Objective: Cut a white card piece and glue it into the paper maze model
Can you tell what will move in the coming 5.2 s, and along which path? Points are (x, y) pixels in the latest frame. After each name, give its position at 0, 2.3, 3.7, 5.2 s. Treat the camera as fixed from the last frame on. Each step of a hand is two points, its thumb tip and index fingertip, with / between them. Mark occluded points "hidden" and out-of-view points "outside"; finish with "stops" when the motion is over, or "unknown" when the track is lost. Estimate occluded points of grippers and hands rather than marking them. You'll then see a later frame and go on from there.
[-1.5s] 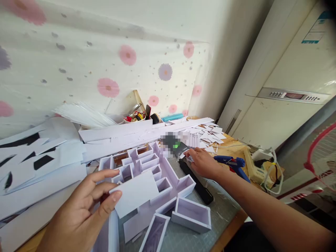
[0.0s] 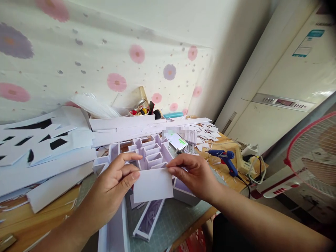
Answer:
white rectangular card piece: (153, 185) (141, 163) (132, 146) (121, 168)
left hand: (140, 169)/(140, 160) (128, 162)/(126, 153) (112, 152)/(103, 141) (102, 168)/(101, 161)
right hand: (167, 169)/(167, 171) (190, 160)/(186, 153) (223, 203)/(221, 203) outside

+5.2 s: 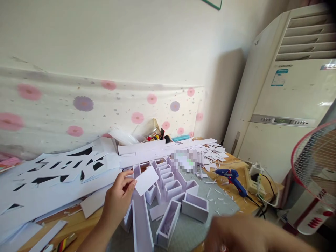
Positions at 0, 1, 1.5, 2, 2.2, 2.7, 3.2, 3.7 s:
white rectangular card piece: (146, 181) (144, 181) (143, 181) (142, 183) (141, 191) (108, 186) (107, 189) (101, 183)
white sheets with cut-out holes: (63, 168) (63, 168) (63, 168) (63, 168) (63, 168) (63, 168) (54, 179) (50, 180)
right hand: (208, 246)/(198, 247) (153, 131)/(153, 130) (148, 140)/(148, 139) (147, 137)/(148, 135) (125, 155)/(123, 152) (78, 199)/(75, 195) (90, 167)/(90, 161) (62, 201)/(41, 200)

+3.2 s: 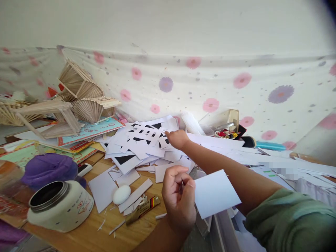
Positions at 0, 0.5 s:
white rectangular card piece: (216, 193) (200, 176)
left hand: (192, 179)/(185, 173) (177, 167)/(170, 163)
right hand: (167, 142)/(167, 136) (150, 159)/(140, 153)

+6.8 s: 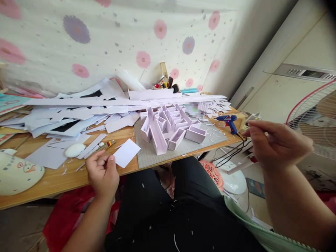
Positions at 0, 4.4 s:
white rectangular card piece: (126, 153) (168, 117)
left hand: (113, 155)/(104, 150) (159, 112)/(157, 101)

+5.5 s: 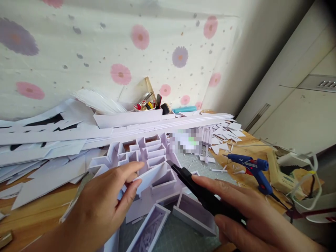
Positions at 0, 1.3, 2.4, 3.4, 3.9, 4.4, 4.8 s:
white rectangular card piece: (150, 176) (140, 167) (158, 205) (136, 198) (133, 207) (130, 208) (121, 199)
black utility knife: (205, 195) (188, 197) (215, 189) (197, 204) (174, 210) (169, 206) (162, 204)
left hand: (137, 179)/(141, 165) (127, 172)/(118, 157) (136, 191)/(131, 168) (130, 185)/(134, 155) (127, 191)/(130, 166) (124, 191)/(125, 170) (110, 190)/(104, 170)
right hand: (215, 218)/(189, 182) (202, 219)/(174, 185) (209, 191)/(194, 183) (205, 218)/(188, 186) (198, 238)/(167, 204) (199, 237)/(165, 203) (196, 245)/(164, 211)

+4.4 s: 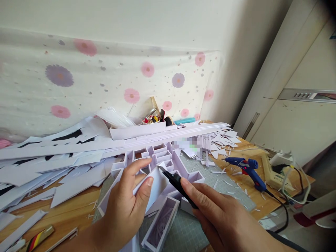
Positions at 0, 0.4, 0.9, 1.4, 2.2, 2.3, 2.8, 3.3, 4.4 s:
white rectangular card piece: (154, 187) (148, 181) (129, 161) (149, 173) (168, 213) (168, 209) (161, 189) (157, 185) (156, 196)
black utility knife: (180, 186) (175, 187) (182, 187) (214, 176) (222, 186) (222, 186) (222, 186) (222, 186) hidden
narrow white card offcut: hidden hidden hidden hidden (190, 205) (189, 202) (207, 165) hidden hidden
left hand: (149, 177)/(149, 162) (139, 177)/(137, 161) (125, 155)/(112, 146) (145, 160)/(139, 150) (168, 194)/(162, 172) (168, 191)/(160, 170) (160, 173)/(155, 165) (157, 172)/(158, 165) (146, 193)/(158, 189)
right hand: (202, 207)/(178, 178) (201, 215)/(177, 183) (207, 212)/(182, 183) (226, 187)/(207, 169) (188, 196)/(183, 199) (188, 195)/(183, 197) (203, 159)/(206, 170) (202, 166)/(196, 162) (167, 191)/(165, 200)

